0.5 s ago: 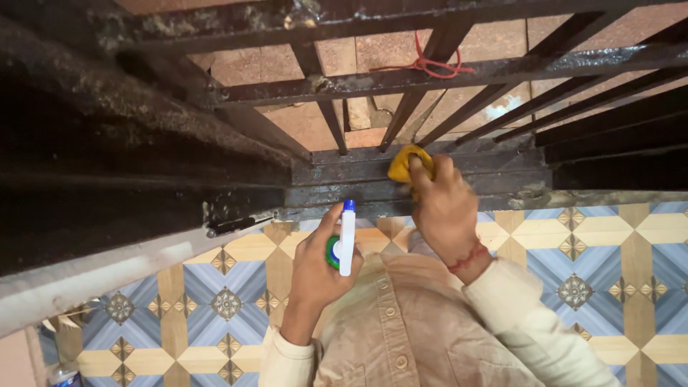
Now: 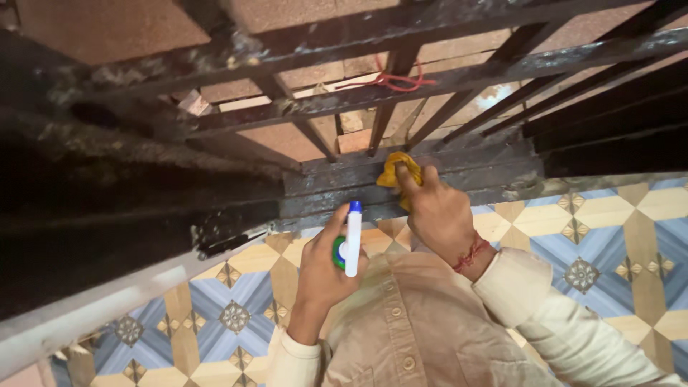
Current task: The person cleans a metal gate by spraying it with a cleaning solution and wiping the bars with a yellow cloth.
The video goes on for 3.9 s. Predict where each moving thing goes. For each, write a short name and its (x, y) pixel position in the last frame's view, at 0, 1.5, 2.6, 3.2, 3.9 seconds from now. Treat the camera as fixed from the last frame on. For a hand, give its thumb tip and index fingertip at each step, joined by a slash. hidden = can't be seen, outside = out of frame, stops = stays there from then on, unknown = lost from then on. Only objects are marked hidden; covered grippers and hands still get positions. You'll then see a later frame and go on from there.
spray bottle with white and blue nozzle: (349, 244) (362, 239) (355, 237) (359, 227) (378, 223)
yellow cloth: (399, 172) (417, 165) (436, 170) (430, 164) (417, 165)
left hand: (360, 250)/(346, 203) (371, 246)/(362, 199) (367, 243)/(355, 196) (370, 232)/(359, 186) (383, 227)/(375, 182)
right hand: (414, 197)/(401, 164) (428, 186)/(421, 150) (448, 193)/(441, 160) (454, 176)/(426, 154) (437, 186)/(413, 150)

